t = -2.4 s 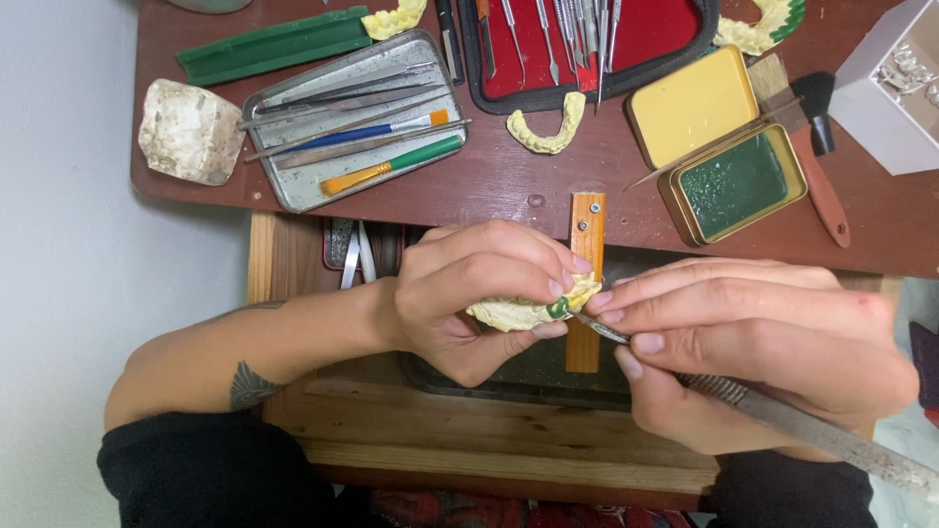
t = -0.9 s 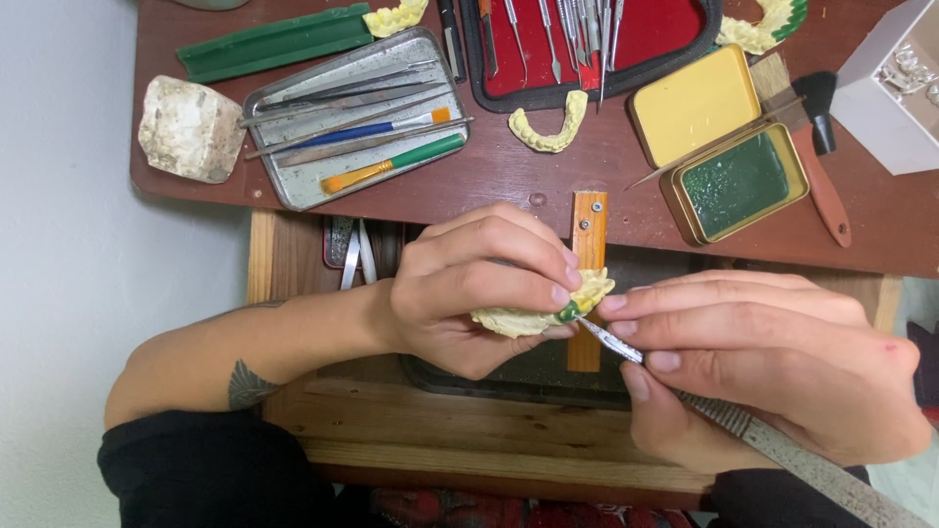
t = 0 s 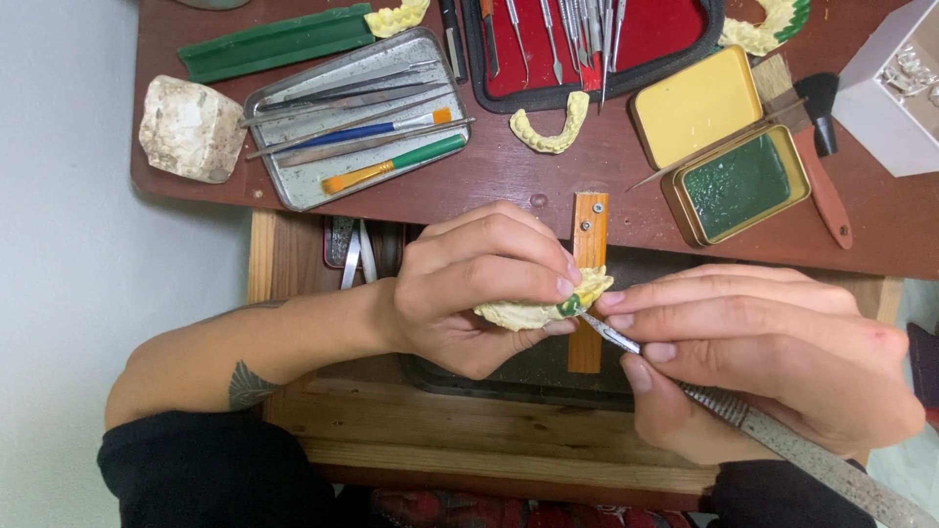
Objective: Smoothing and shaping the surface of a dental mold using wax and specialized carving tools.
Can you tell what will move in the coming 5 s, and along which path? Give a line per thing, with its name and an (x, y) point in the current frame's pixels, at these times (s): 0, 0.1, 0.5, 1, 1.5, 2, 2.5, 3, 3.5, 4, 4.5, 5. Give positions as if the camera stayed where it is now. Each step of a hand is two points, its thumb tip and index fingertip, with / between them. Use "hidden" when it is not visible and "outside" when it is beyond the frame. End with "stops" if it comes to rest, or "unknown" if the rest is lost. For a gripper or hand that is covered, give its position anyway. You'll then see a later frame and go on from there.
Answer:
yellow dental mold with one green wax tooth: (543, 307) (543, 306) (543, 306) (543, 305) (543, 306) (541, 303) (569, 392) (564, 261) (600, 249) (597, 259) (594, 265) (580, 293)
steel scalpel with flat handle: (745, 418) (745, 417) (743, 419) (740, 420) (755, 414) (763, 406) (786, 404) (752, 387) (744, 363) (749, 367) (752, 377) (766, 366)
left hand: (575, 325)/(564, 293) (572, 325)/(560, 292) (570, 323)/(563, 290) (572, 322)/(564, 290) (573, 320)/(562, 287) (572, 325)/(563, 281) (572, 419)/(583, 367) (560, 318)/(496, 215) (565, 330)/(563, 252) (559, 349)/(560, 254) (561, 328)/(569, 260) (533, 318)/(567, 276)
right hand: (611, 363)/(641, 364) (611, 366)/(639, 359) (608, 367)/(640, 365) (610, 361)/(645, 366) (609, 347)/(652, 353) (638, 347)/(679, 356) (719, 378)/(751, 361) (590, 336)/(722, 411) (595, 339)/(693, 358) (604, 344)/(700, 365) (605, 327)/(692, 363) (597, 342)/(716, 367)

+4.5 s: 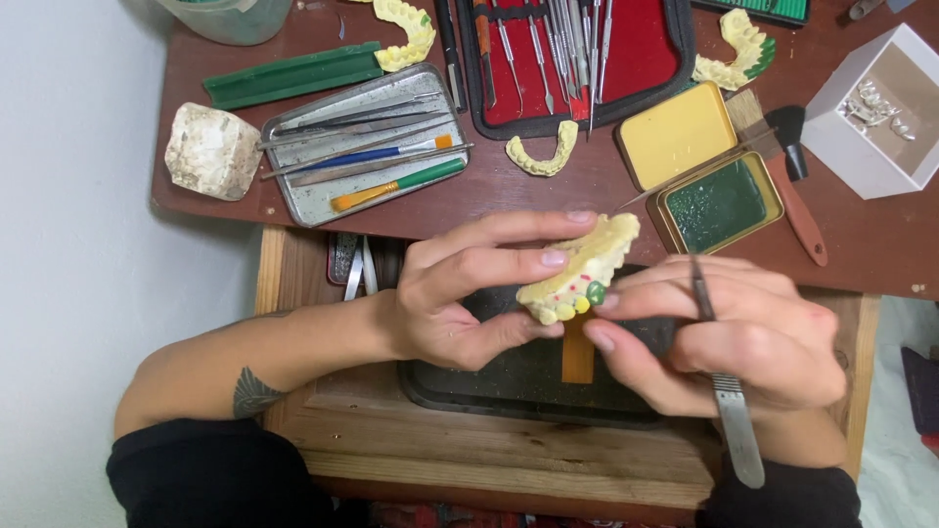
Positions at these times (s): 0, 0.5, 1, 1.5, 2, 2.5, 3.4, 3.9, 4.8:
yellow dental mold with one green wax tooth: (581, 271) (569, 297) (575, 306) (576, 307) (556, 289) (546, 304) (540, 323) stops
steel scalpel with flat handle: (723, 371) (738, 363) (732, 365) (728, 360) (767, 417) (731, 368) (735, 394) stops
left hand: (552, 329)/(558, 265) (526, 319)/(557, 279) (526, 323)/(559, 288) (556, 354)/(559, 281) (558, 332)/(557, 270) (538, 295)/(546, 285) (531, 322)/(551, 293) stops
right hand: (592, 329)/(671, 360) (586, 345)/(695, 366) (588, 345)/(685, 372) (588, 347)/(687, 359) (764, 415)/(672, 357) (610, 357)/(638, 341) (591, 357)/(620, 354) (584, 358)/(619, 365) (580, 366)/(618, 366)

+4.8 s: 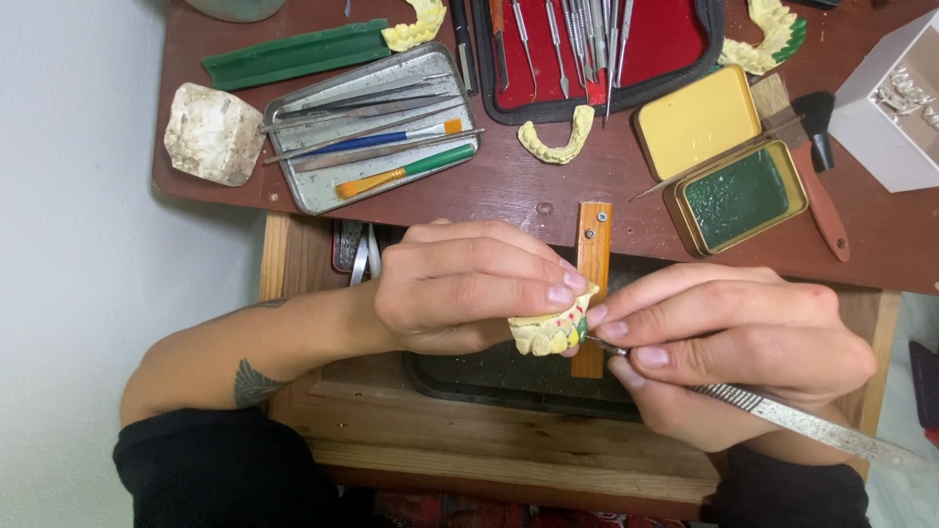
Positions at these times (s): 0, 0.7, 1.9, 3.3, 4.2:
steel scalpel with flat handle: (754, 402) (754, 405) (754, 409) (758, 404) (727, 462)
right hand: (593, 366)/(635, 368) (587, 365)/(628, 372) (594, 362)/(632, 374) (599, 364)/(636, 364) (633, 438)/(604, 406)

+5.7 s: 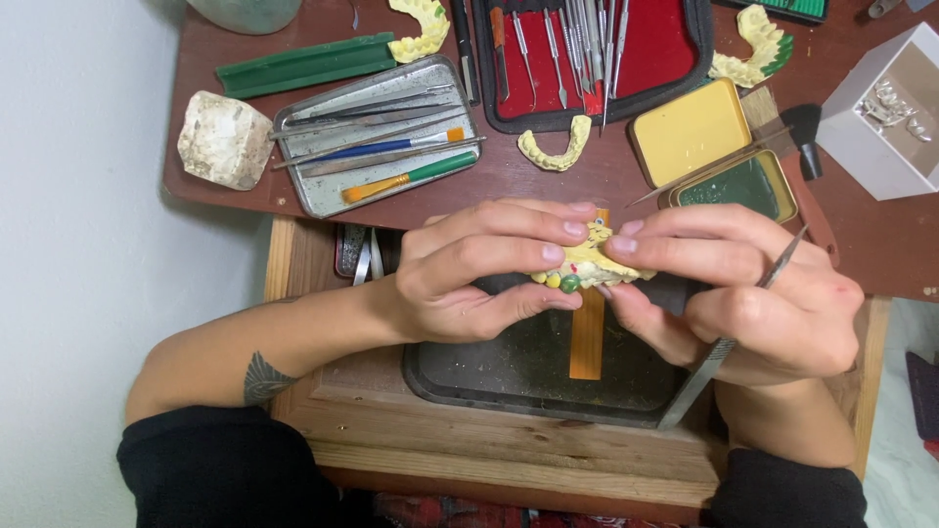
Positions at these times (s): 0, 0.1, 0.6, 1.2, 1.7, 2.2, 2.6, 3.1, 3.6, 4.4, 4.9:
steel scalpel with flat handle: (732, 331) (735, 331) (734, 335) (879, 139) (713, 119) (713, 125) (700, 117) stops
thin brown needle file: (712, 166) (712, 166) (712, 166) (712, 166) (712, 166) (712, 166) (723, 171) (689, 229) (633, 279) (638, 286) (644, 290)
left hand: (572, 307)/(560, 259) (570, 313)/(556, 261) (573, 316)/(557, 261) (595, 299)/(614, 248) (594, 303)/(612, 266) (590, 301)/(590, 268) (588, 294)/(591, 261) (590, 296)/(580, 259) (588, 295)/(579, 261) (586, 298)/(580, 267) (589, 303)/(583, 269)
right hand: (610, 285)/(702, 326) (606, 293)/(700, 326) (600, 310)/(705, 332) (858, 36)/(883, 44) (749, 120)/(783, 107) (760, 141)/(740, 143) (767, 176)/(754, 161) (687, 258)/(687, 242) (667, 293)/(678, 285) (670, 293)/(691, 300) (675, 296)/(702, 307)

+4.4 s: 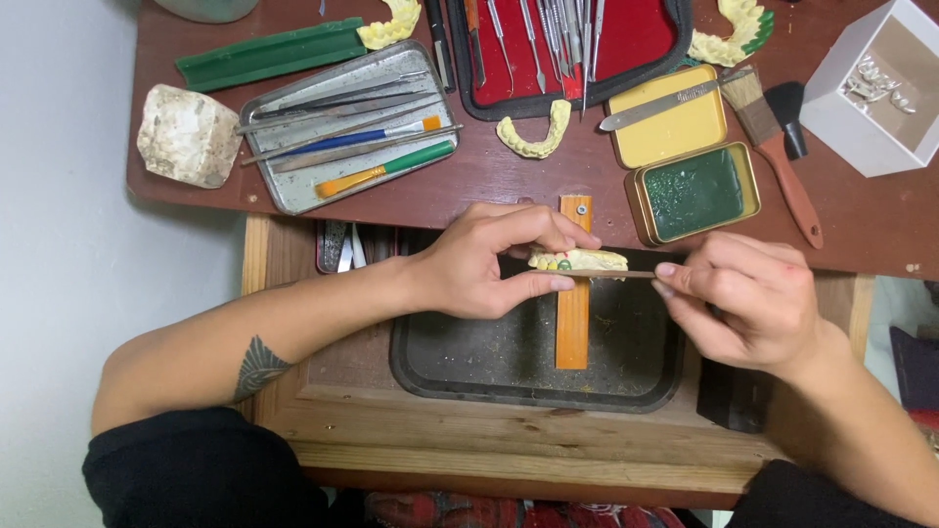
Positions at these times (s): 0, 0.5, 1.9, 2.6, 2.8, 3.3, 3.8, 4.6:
left hand: (570, 288)/(563, 256) (573, 292)/(567, 257) (571, 287)/(559, 256) (569, 287)/(557, 256) (569, 286)/(558, 254) (575, 284)/(572, 247) (578, 290)/(577, 256) (579, 291)/(582, 259)

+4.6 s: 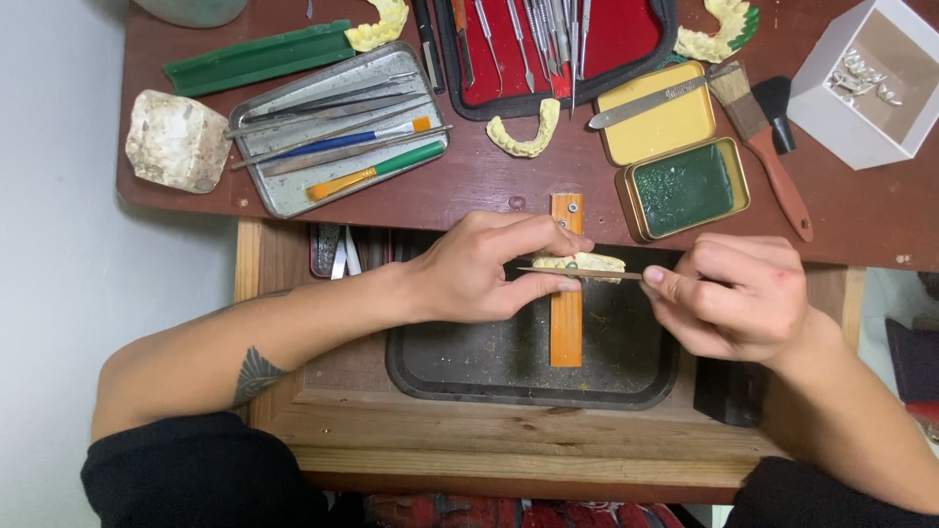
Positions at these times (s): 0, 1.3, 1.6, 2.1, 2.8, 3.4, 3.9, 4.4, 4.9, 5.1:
yellow dental mold with one green wax tooth: (578, 265) (577, 267) (577, 263) (576, 259) (576, 259) (565, 292) (555, 271) (557, 261) (559, 285) (556, 284)
thin brown needle file: (606, 273) (611, 266) (618, 269) (608, 272) (614, 272) (672, 271) (633, 287) (661, 261) (608, 281) (609, 288)
left hand: (572, 290)/(575, 258) (566, 286)/(568, 252) (566, 285)/(559, 251) (566, 283)/(555, 252) (568, 280)/(555, 246) (556, 300)/(562, 246) (560, 251)/(590, 200) (577, 286)/(580, 251) (578, 306)/(593, 277) (577, 304)/(587, 278)
right hand: (643, 280)/(665, 286) (648, 274)/(668, 277) (650, 277)/(667, 280) (646, 282)/(662, 285) (648, 276)/(664, 285) (710, 276)/(722, 274) (664, 292)/(676, 291) (692, 270)/(709, 268) (649, 285)/(664, 286) (645, 289)/(665, 296)

